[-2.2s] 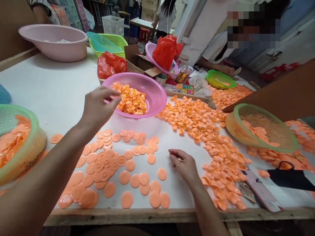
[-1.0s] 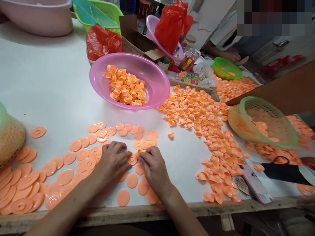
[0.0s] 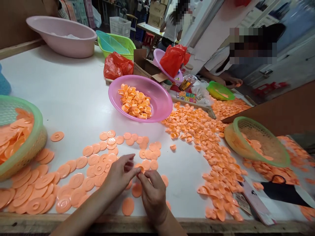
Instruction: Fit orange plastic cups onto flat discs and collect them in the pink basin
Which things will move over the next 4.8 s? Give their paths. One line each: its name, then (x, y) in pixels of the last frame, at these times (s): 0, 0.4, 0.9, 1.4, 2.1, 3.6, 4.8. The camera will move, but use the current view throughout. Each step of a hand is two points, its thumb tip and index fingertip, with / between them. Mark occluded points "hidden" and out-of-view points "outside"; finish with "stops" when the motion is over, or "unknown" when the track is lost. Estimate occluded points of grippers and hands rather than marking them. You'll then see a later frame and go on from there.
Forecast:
orange plastic cup: (141, 170) (144, 184) (153, 189) (149, 173) hidden hidden hidden
flat orange disc: (139, 168) (143, 178) (152, 184) (148, 171) hidden hidden hidden
orange plastic cup: (173, 147) (173, 147) (173, 147) (173, 147) (170, 154) (136, 163) hidden
flat orange disc: hidden hidden hidden hidden (126, 162) (134, 164) hidden
left hand: (139, 169)/(140, 161) (143, 189)/(144, 176) (151, 193)/(155, 182) (149, 168)/(149, 162) (124, 164)/(125, 161) (135, 166)/(131, 175) (115, 168)/(120, 165)
right hand: (143, 177)/(136, 173) (151, 190)/(151, 183) (158, 190)/(154, 182) (154, 174)/(151, 167) (170, 152)/(170, 151) (140, 166)/(140, 172) (180, 147)/(180, 145)

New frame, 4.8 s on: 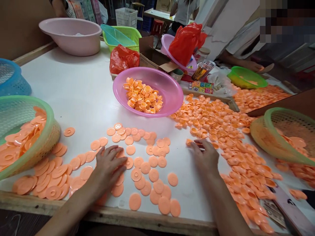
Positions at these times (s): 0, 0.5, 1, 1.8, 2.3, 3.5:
orange plastic cup: (189, 142) (181, 139) (158, 147) (150, 150) (149, 149) (153, 112)
flat orange disc: hidden hidden (151, 151) (147, 151) (148, 149) (153, 112)
left hand: (120, 162)/(126, 160) (129, 169)/(134, 165) (145, 154)/(147, 154) (147, 153)/(146, 151) (146, 147)/(149, 152) (151, 116)/(151, 116)
right hand: (191, 143)/(192, 141) (180, 140)/(184, 142) (161, 147)/(158, 149) (152, 154)/(146, 151) (151, 155)/(146, 152) (180, 127)/(178, 125)

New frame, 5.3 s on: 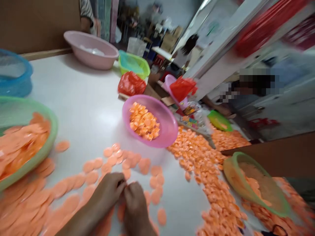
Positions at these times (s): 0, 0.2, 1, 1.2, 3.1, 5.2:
orange plastic cup: hidden hidden hidden hidden (193, 174) (139, 161)
flat orange disc: hidden hidden hidden hidden (127, 183) (139, 161)

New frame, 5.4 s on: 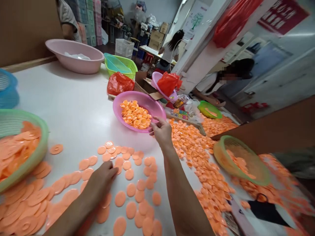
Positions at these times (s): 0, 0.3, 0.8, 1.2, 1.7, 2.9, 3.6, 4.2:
orange plastic cup: hidden (174, 152) (123, 173) (116, 178) hidden hidden hidden hidden
orange plastic cup: hidden hidden (162, 154) (162, 154) (162, 154) (164, 151) (111, 157) (108, 158)
right hand: (153, 123)/(153, 121) (173, 149)/(173, 150) (128, 175)/(123, 181) (120, 180)/(115, 186) (117, 181)/(111, 186) (164, 150)/(164, 150) (113, 159)/(109, 162) (110, 161)/(106, 166)

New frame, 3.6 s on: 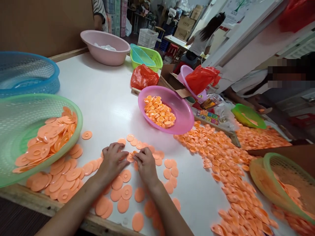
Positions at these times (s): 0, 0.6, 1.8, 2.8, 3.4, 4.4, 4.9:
orange plastic cup: hidden hidden (204, 163) (136, 166) (135, 165) hidden hidden
orange plastic cup: hidden hidden hidden hidden hidden (141, 181) (129, 180)
left hand: (128, 159)/(129, 155) (129, 151)/(129, 158) (130, 169)/(136, 168) (131, 169)/(136, 168) (132, 164)/(128, 171) (125, 180)/(128, 178) (125, 178)/(129, 175)
right hand: (136, 155)/(132, 158) (133, 157)/(128, 161) (202, 164)/(202, 160) (139, 167)/(139, 171) (137, 169)/(137, 171) (145, 178)/(143, 181) (134, 181)/(134, 184)

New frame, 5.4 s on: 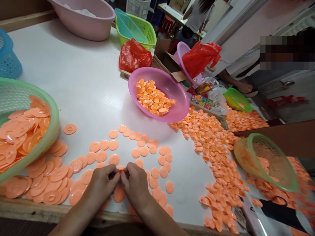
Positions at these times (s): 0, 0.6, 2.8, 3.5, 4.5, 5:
orange plastic cup: (121, 170) (128, 182) hidden hidden hidden hidden
flat orange disc: (120, 168) (128, 178) hidden hidden hidden hidden
orange plastic cup: hidden hidden (218, 194) (183, 164) (132, 180) (126, 176)
left hand: (120, 172)/(114, 181) (130, 186)/(130, 173) unknown
right hand: (126, 171)/(125, 175) (134, 183)/(132, 181) (217, 192)/(217, 188) (180, 167)/(181, 164) (131, 176)/(130, 180) (130, 176)/(129, 182)

